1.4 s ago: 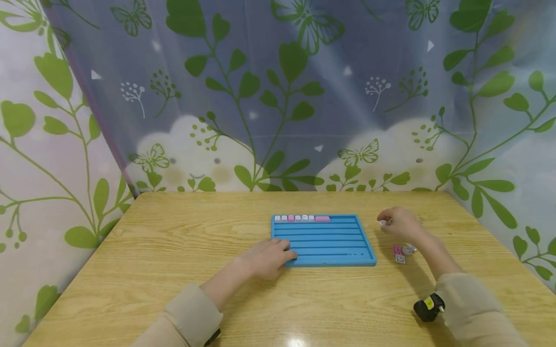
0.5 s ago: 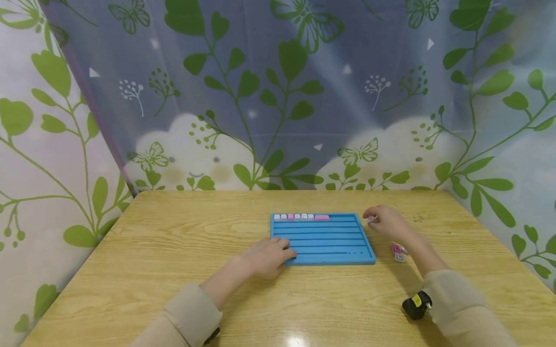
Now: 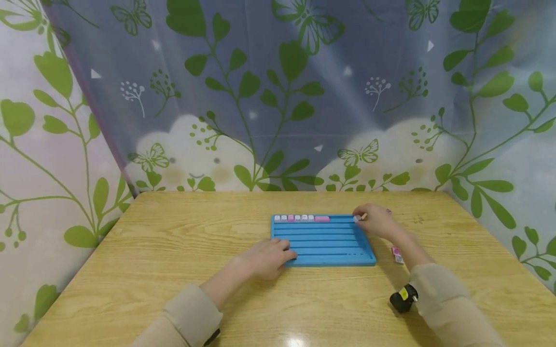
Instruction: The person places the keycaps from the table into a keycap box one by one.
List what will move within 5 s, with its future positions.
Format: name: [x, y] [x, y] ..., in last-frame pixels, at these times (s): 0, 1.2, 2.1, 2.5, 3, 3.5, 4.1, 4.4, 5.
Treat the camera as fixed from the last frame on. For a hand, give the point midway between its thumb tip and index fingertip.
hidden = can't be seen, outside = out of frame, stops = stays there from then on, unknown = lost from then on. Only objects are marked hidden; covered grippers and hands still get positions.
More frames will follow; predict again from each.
small white keycap: [357, 219] [338, 215] [335, 218] stops
right hand: [350, 216] [334, 214] [330, 215] [329, 216] [331, 214] [344, 212] [367, 205] [374, 204] [375, 211]

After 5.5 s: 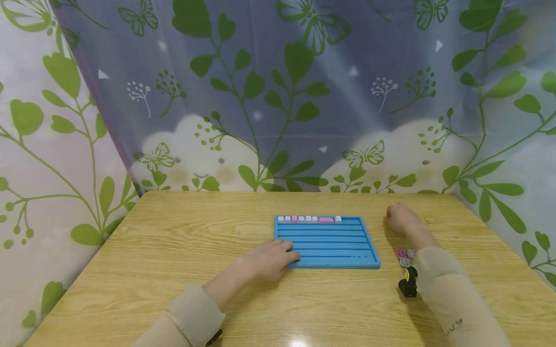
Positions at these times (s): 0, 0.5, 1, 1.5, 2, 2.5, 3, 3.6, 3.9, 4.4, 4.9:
small pink keycap: hidden hidden hidden hidden [376, 216] [372, 216] [367, 215] [359, 215] [355, 217] [351, 218] [349, 219]
right hand: [383, 216] [383, 216] [376, 214] [373, 212] [370, 214] [364, 213] [359, 212] [353, 212] [349, 215] [346, 216] [344, 217]

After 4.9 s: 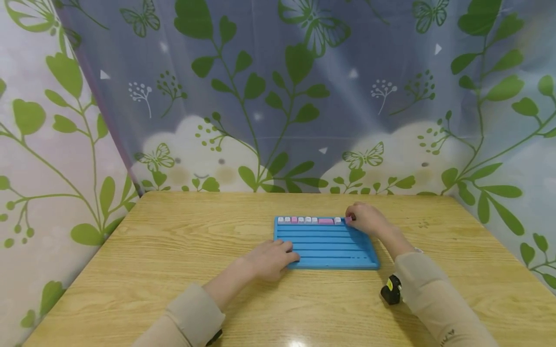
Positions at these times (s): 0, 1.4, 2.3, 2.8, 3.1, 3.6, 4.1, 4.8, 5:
wider pink keycap: [400, 254] [400, 254] [400, 254] [400, 254] [400, 254] [401, 254] [389, 241] [374, 224] [367, 223]
right hand: [344, 218] [341, 217] [346, 214] [368, 224] [380, 241] [388, 248] [382, 236] [366, 222] [360, 221]

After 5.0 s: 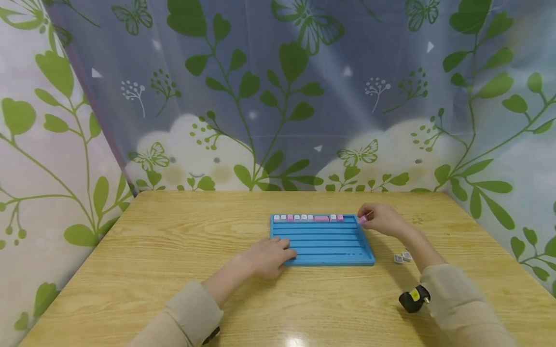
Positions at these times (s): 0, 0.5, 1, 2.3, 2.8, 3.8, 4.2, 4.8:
wider pink keycap: [362, 220] [355, 217] [355, 212] [345, 227] [355, 219] [357, 215] [356, 214] [349, 217]
right hand: [355, 218] [350, 215] [350, 211] [340, 223] [348, 217] [349, 211] [349, 211] [345, 214]

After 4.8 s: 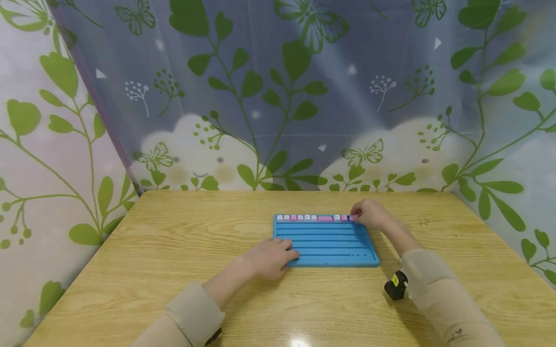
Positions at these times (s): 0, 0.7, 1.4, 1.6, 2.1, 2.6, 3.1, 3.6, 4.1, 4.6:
white keycap: [403, 261] [403, 261] [403, 261] [403, 261] [403, 261] [403, 261] [402, 260] [395, 251] [379, 227] [368, 218]
right hand: [350, 214] [349, 216] [347, 216] [347, 216] [358, 215] [381, 237] [391, 257] [388, 248] [372, 225] [361, 216]

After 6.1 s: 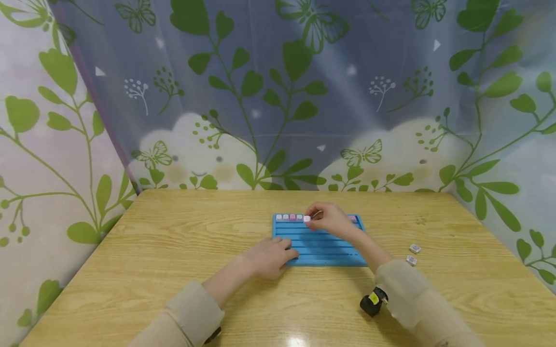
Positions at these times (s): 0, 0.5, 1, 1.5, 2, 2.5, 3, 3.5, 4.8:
white keycap: [307, 219] [292, 220] [283, 222] [281, 223] stops
right hand: [304, 218] [290, 220] [281, 221] [280, 221] [280, 220] [278, 220] [277, 220] [285, 217] [370, 229]

